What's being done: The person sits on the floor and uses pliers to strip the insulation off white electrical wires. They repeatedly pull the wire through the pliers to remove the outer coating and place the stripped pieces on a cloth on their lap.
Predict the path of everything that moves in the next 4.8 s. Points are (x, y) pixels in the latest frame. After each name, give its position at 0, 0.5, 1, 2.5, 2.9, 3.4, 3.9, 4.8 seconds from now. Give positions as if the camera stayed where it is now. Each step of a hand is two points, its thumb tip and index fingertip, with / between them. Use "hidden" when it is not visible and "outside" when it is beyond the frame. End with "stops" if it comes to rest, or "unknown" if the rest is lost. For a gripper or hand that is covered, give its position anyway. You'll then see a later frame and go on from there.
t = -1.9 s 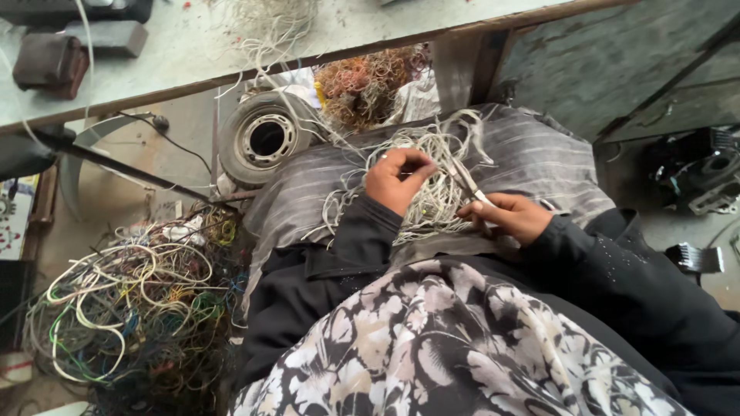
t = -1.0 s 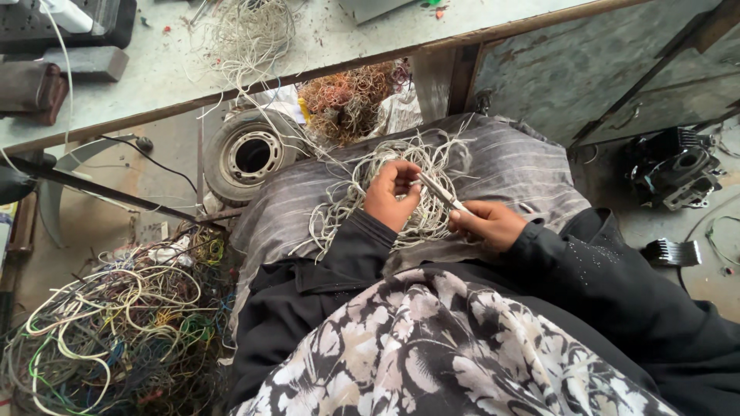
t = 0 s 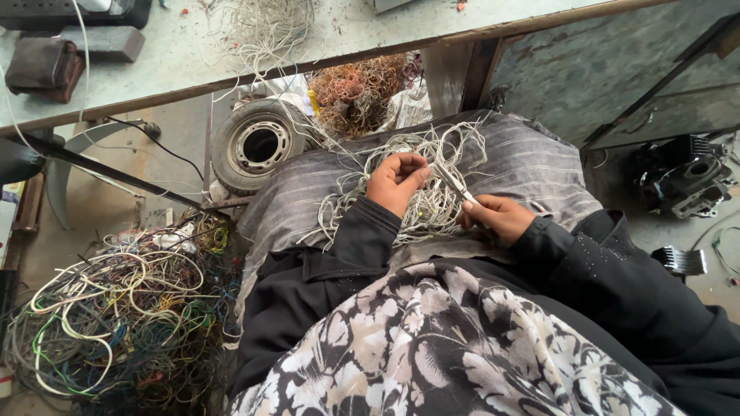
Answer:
metal pliers: (457, 187) (455, 192) (459, 187) (463, 188) (466, 188) (470, 189) (454, 203) (452, 200)
left hand: (426, 172)/(423, 163) (424, 170)/(424, 163) (441, 188)/(443, 178) (449, 193)/(447, 185) (452, 192)/(448, 183) (437, 181)/(439, 166) (424, 170)/(423, 160) (430, 173)/(429, 164)
right hand: (468, 204)/(462, 220) (466, 207)/(456, 219) (470, 203)/(458, 213) (476, 196)/(471, 222) (474, 202)/(469, 222) (479, 192)/(485, 219) (470, 209)/(473, 234) (466, 206)/(475, 231)

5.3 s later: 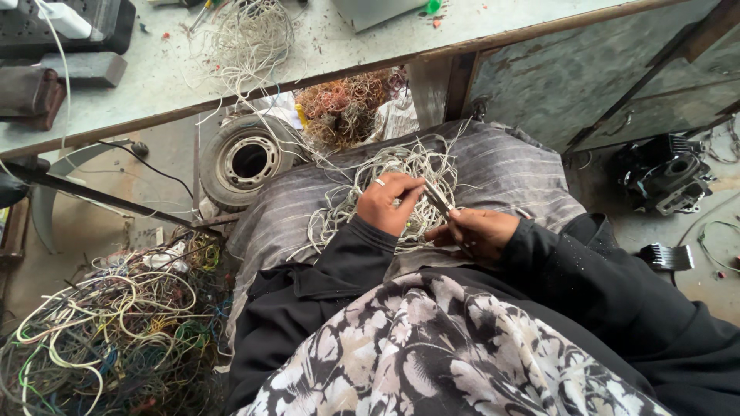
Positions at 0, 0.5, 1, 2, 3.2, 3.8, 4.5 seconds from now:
metal pliers: (442, 205) (443, 202) (446, 201) (438, 206) (444, 204) (451, 205) (467, 203)
left hand: (421, 188)/(421, 180) (427, 195)/(424, 186) (436, 202)/(435, 194) (399, 175)/(401, 169) (429, 192)/(428, 187) (398, 172)/(397, 167) (440, 207)/(442, 182)
right hand: (456, 210)/(462, 235) (457, 207)/(459, 232) (457, 201)/(458, 231) (454, 215)/(461, 239) (455, 203)/(468, 232) (464, 215)/(469, 239) (480, 221)/(472, 242)

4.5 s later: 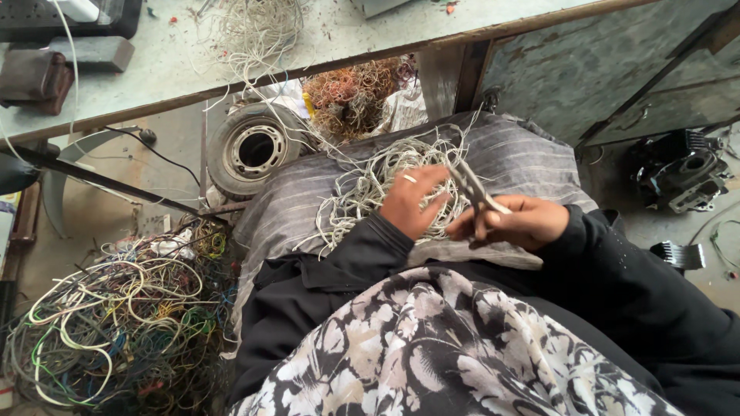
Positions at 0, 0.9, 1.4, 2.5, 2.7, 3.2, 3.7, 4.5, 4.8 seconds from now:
metal pliers: (478, 195) (490, 167) (473, 173) (470, 173) (471, 174) (472, 175) (472, 176) (446, 199) (444, 196)
tangled bundle of white wires: (395, 187) (408, 192) (411, 190) (405, 190) (407, 190) (407, 191) (409, 191) (399, 189) (393, 191)
left hand: (450, 199)/(452, 173) (384, 189)/(386, 181) (417, 191)/(412, 182) (419, 182)/(417, 176) (421, 177)/(416, 172) (409, 194)/(408, 180) (398, 203)/(401, 195) (414, 178)/(413, 172) (429, 189)/(426, 183)
right hand: (491, 215)/(482, 235) (491, 179)/(479, 190) (479, 187)/(467, 197) (477, 189)/(460, 197) (476, 189)/(459, 198) (478, 189)/(459, 198) (477, 190)/(459, 200) (458, 217)/(443, 224) (456, 213)/(442, 222)

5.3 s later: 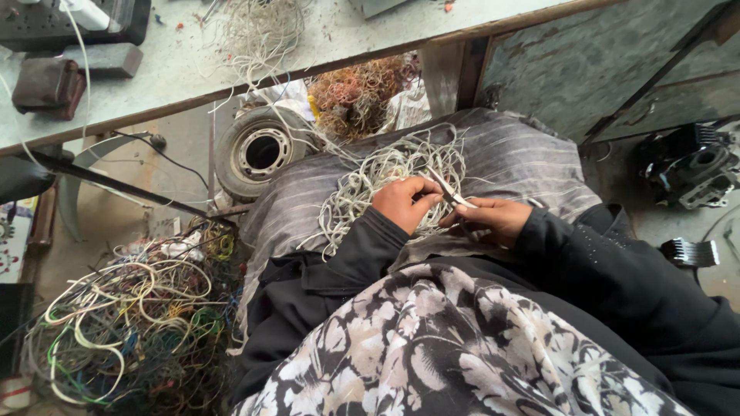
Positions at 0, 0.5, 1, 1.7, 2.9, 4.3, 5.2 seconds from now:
metal pliers: (451, 196) (453, 191) (454, 194) (478, 179) (470, 181) (454, 189) (470, 182)
left hand: (440, 196)/(438, 191) (442, 193)/(440, 188) (437, 187)/(436, 181) (446, 217)/(442, 211) (414, 169)/(412, 162) (414, 173)/(416, 166) (451, 209)/(450, 197)
right hand: (460, 207)/(447, 222) (460, 199)/(472, 226) (464, 204)/(461, 226) (485, 188)/(485, 216) (476, 193)/(471, 216) (462, 205)/(452, 218) (462, 199)/(458, 201)

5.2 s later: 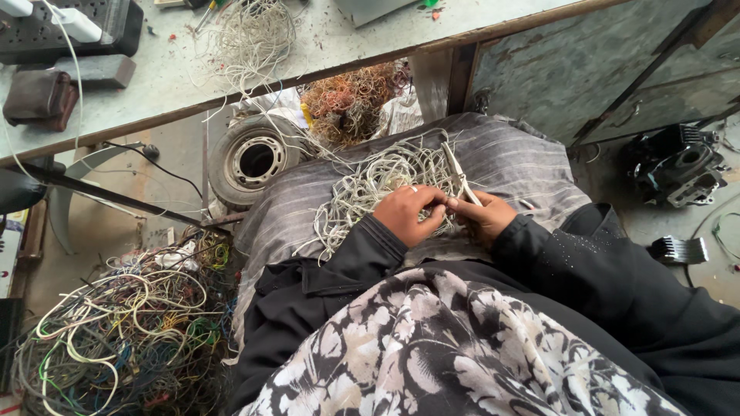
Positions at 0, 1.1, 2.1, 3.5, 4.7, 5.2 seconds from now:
metal pliers: (461, 185) (464, 177) (446, 201) (451, 197) (449, 199) (453, 205)
left hand: (444, 212)/(442, 200) (434, 201)/(436, 192) (409, 177)/(409, 171) (438, 200)/(435, 196) (441, 202)/(431, 205) (440, 200)/(431, 203)
right hand: (454, 201)/(450, 204) (461, 191)/(453, 191) (452, 225)/(436, 215) (451, 213)/(447, 225) (451, 213)/(451, 235) (453, 224)/(447, 223)

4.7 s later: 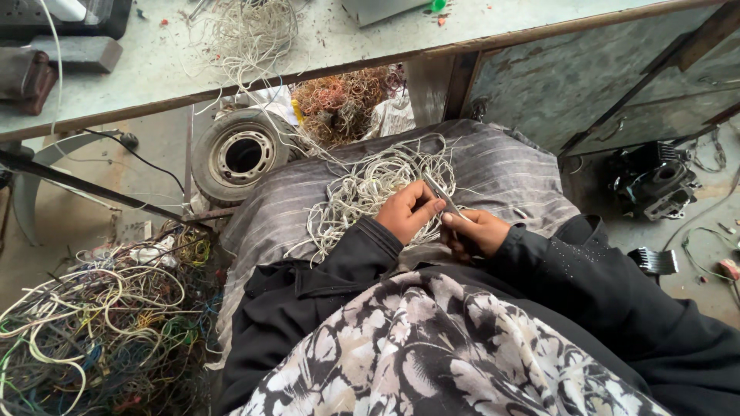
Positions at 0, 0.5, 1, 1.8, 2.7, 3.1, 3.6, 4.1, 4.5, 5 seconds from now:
left hand: (440, 204)/(430, 207) (439, 202)/(430, 205) (440, 201)/(433, 205) (439, 201)/(435, 205) (440, 209)/(454, 189) (436, 213)/(447, 206) (437, 212)/(446, 206) (432, 211)/(449, 198) (431, 206)/(441, 191) (432, 201)/(441, 187)
right hand: (447, 215)/(446, 238) (447, 227)/(441, 226) (448, 227)/(441, 225) (450, 218)/(444, 226) (457, 227)/(435, 225) (455, 232)/(433, 229) (452, 222)/(443, 243) (455, 226)/(441, 229) (457, 223)/(457, 218) (463, 215)/(441, 212)

